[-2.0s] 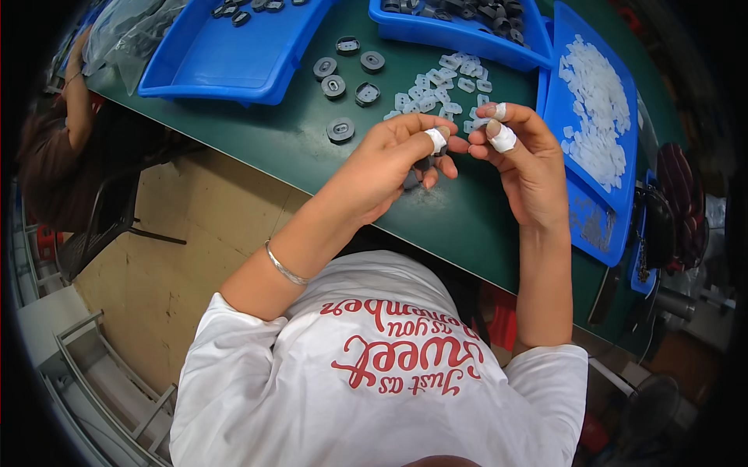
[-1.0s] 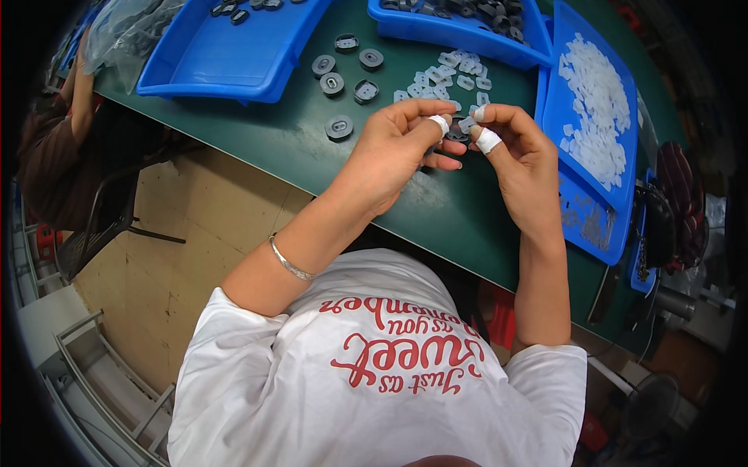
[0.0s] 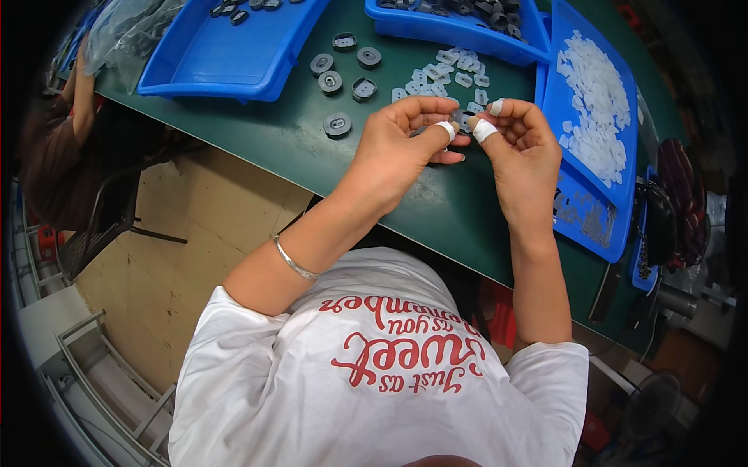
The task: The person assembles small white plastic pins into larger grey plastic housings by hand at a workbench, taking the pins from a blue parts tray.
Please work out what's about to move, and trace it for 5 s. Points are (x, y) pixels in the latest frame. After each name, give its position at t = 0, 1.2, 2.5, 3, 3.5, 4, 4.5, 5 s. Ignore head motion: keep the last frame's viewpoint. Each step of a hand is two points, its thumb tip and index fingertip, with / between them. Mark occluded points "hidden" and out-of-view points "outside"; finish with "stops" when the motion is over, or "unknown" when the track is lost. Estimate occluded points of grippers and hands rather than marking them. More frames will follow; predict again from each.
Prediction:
grey round plastic housing: (460, 124) (452, 135) (449, 143) (315, 107) (293, 117) stops
grey round plastic housing: hidden hidden hidden hidden hidden (430, 148) (450, 130) (454, 123)
grey round plastic housing: hidden hidden hidden hidden (273, 144) (411, 169) (426, 164) (421, 154)
small white plastic insert: hidden hidden hidden hidden (449, 106) (472, 107) (477, 108) (459, 121)
left hand: (454, 128)/(456, 110) (447, 133)/(447, 118) (437, 160)/(452, 129) (322, 129)/(325, 95) (288, 147)/(296, 97) (430, 129)/(449, 133) (452, 108)/(468, 120) (438, 104)/(455, 109)
right hand: (479, 122)/(489, 108) (466, 135)/(464, 120) (465, 129)/(461, 108) (467, 118)/(471, 94) (464, 122)/(461, 102) (482, 120)/(481, 97) (486, 125)/(488, 106) (474, 129)/(475, 114)

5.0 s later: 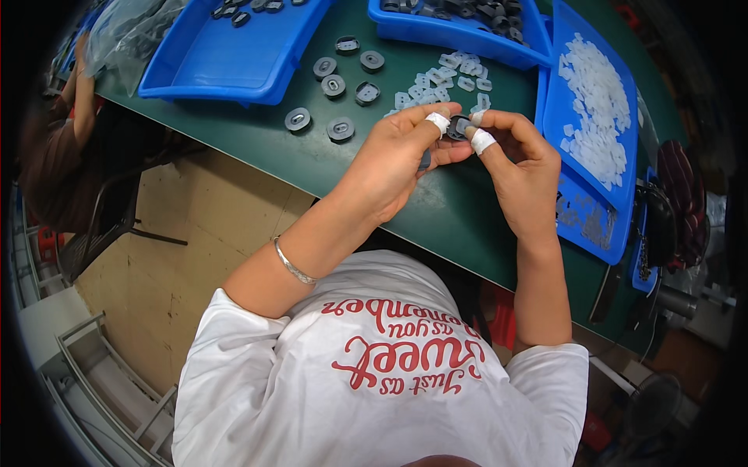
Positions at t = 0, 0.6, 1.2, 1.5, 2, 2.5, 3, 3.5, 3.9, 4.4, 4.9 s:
grey round plastic housing: (458, 128) (457, 135) (453, 138) (450, 138) (463, 140) (456, 140) (354, 159) (311, 150) stops
grey round plastic housing: (425, 159) hidden hidden hidden hidden hidden hidden (286, 173) (434, 143) (447, 140) (455, 138)
left hand: (442, 110)/(459, 114) (450, 134)/(459, 123) (451, 137)/(453, 123) (451, 138)/(458, 128) (455, 157)/(461, 117) (444, 157)/(453, 128) (360, 177)/(355, 141) (318, 169)/(311, 118) (445, 156)/(445, 126) (439, 116)/(462, 132) (443, 126)/(459, 129)
right hand: (477, 135)/(479, 119) (471, 139)/(469, 124) (472, 138)/(463, 127) (476, 130)/(467, 119) (473, 123)/(471, 115) (469, 131)/(466, 114) (483, 120)/(488, 101) (488, 148)/(488, 130) (486, 129)/(483, 110) (478, 137)/(476, 120) (476, 144)/(478, 128)

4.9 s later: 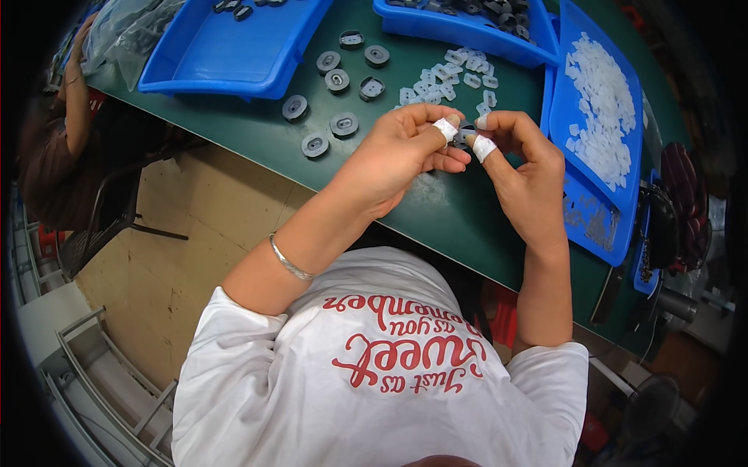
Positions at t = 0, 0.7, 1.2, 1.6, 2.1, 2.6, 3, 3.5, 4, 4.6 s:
grey round plastic housing: (460, 135) (460, 141) (460, 142) (450, 134) (459, 147) (442, 167) (364, 140) stops
small white plastic insert: (452, 116) (452, 116) (452, 116) (452, 116) (452, 116) (452, 116) (451, 116) (455, 115) (466, 107) (467, 119)
left hand: (449, 123)/(465, 126) (456, 141)/(465, 132) (458, 144)/(464, 130) (454, 142)/(459, 125) (460, 164)/(466, 121) (429, 179)/(449, 144) (356, 157)/(368, 132) outside outside (457, 169)/(459, 139)
right hand: (482, 142)/(485, 126) (477, 144)/(474, 133) (486, 129)/(477, 121) (487, 127)/(478, 118) (475, 135)/(472, 117) (453, 163)/(454, 131) (464, 129)/(463, 110) (460, 127)/(465, 115) (469, 120)/(472, 108) (479, 134)/(475, 118)

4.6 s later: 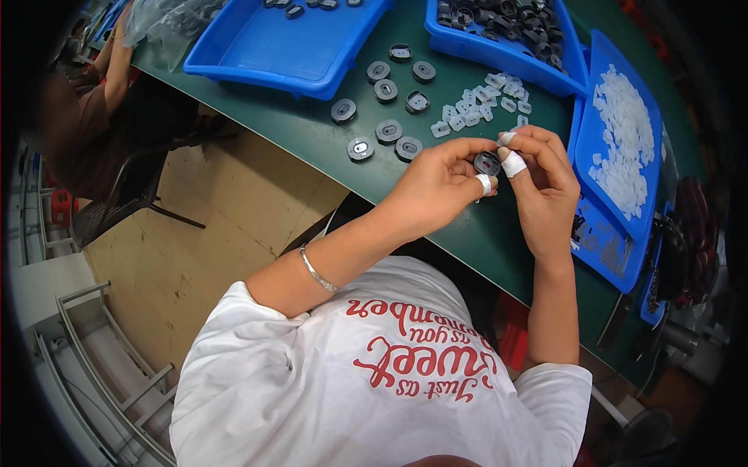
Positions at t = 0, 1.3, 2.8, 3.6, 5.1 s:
grey round plastic housing: (486, 163) (492, 155) (487, 157) (494, 160) (433, 164)
small white plastic insert: (504, 140) (493, 152) hidden hidden hidden
left hand: (488, 185)/(492, 158) (478, 163)/(492, 139) (489, 159)/(492, 148) (484, 174)/(498, 143) (417, 189)/(408, 112)
right hand: (512, 155)/(509, 139) (503, 158)/(506, 150) (510, 155)/(504, 145) (506, 153)/(501, 140) (469, 162)/(455, 143)

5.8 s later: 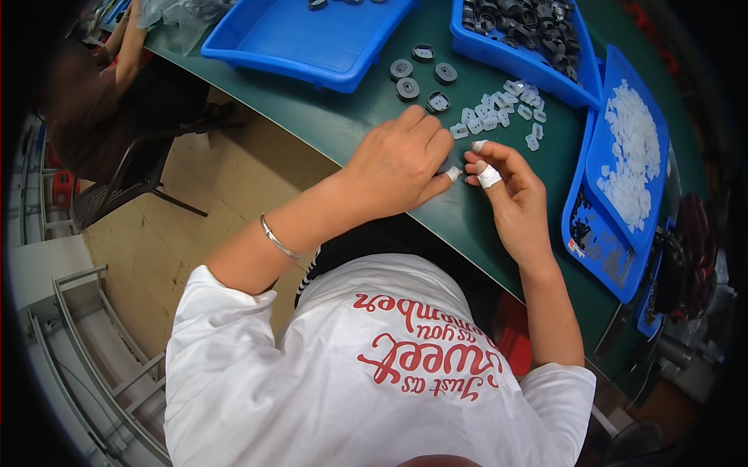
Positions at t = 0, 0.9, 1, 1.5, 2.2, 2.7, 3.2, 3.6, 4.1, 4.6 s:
bunch of five grey housings: (423, 76) (423, 76) (423, 76) (436, 82) (464, 79) outside hidden hidden hidden hidden
left hand: (440, 174)/(440, 149) (330, 2)/outside (403, 33)/(397, 0) (455, 103)/(446, 54) (461, 86)/(453, 66) outside (522, 73)/(529, 61) (521, 70)/(525, 58) (528, 59)/(526, 46) (499, 62)/(517, 69)
right hand: (480, 167)/(475, 147) (475, 166)/(470, 150) (475, 168)/(472, 152) (472, 171)/(467, 155) (470, 171)/(467, 156) (468, 172)/(464, 156) (499, 184)/(498, 170) (582, 64)/(580, 53) (563, 62)/(564, 55) (560, 95)/(552, 88)

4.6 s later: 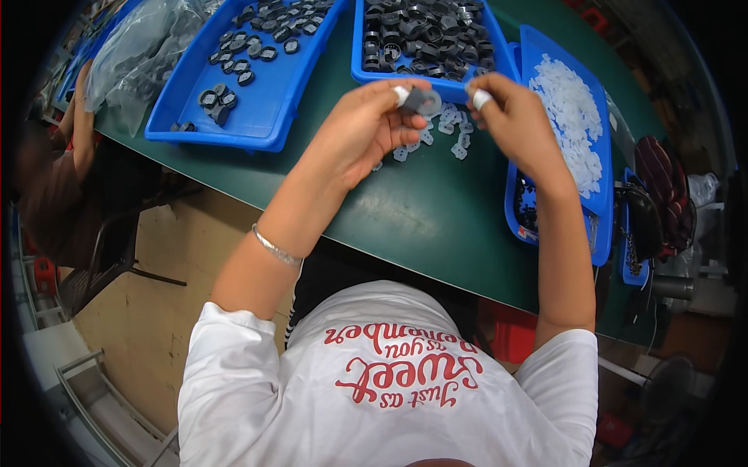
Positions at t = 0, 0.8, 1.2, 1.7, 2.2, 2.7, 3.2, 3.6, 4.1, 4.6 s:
grey round plastic housing: (429, 104) (437, 153) (437, 166) (442, 164) (442, 165) (439, 171) (436, 172) (436, 171) (434, 172) (433, 177)
grey round plastic housing: (411, 100) (416, 160) (421, 164) (423, 165) (424, 166) (418, 164) (415, 165) (413, 166) (409, 168) (408, 169)
small white plastic insert: hidden (463, 148) (461, 156) (451, 159) (445, 165) (440, 170) hidden hidden hidden hidden
left hand: (404, 86)/(424, 86) (435, 171)/(438, 152) (434, 181)/(439, 156) (437, 176)/(440, 149) (439, 179)/(445, 150) (431, 171)/(438, 156) (431, 167)/(435, 156) (438, 171)/(438, 156) (433, 175)/(437, 156) (427, 178)/(438, 162)
right hand: (473, 96)/(465, 91) (470, 152)/(465, 143) (469, 162)/(466, 147) (464, 165)/(463, 151) (455, 169)/(461, 156) (451, 170)/(448, 159) (450, 172)/(448, 162) (453, 170)/(448, 161) (451, 172)/(447, 157) (445, 178)/(442, 165)

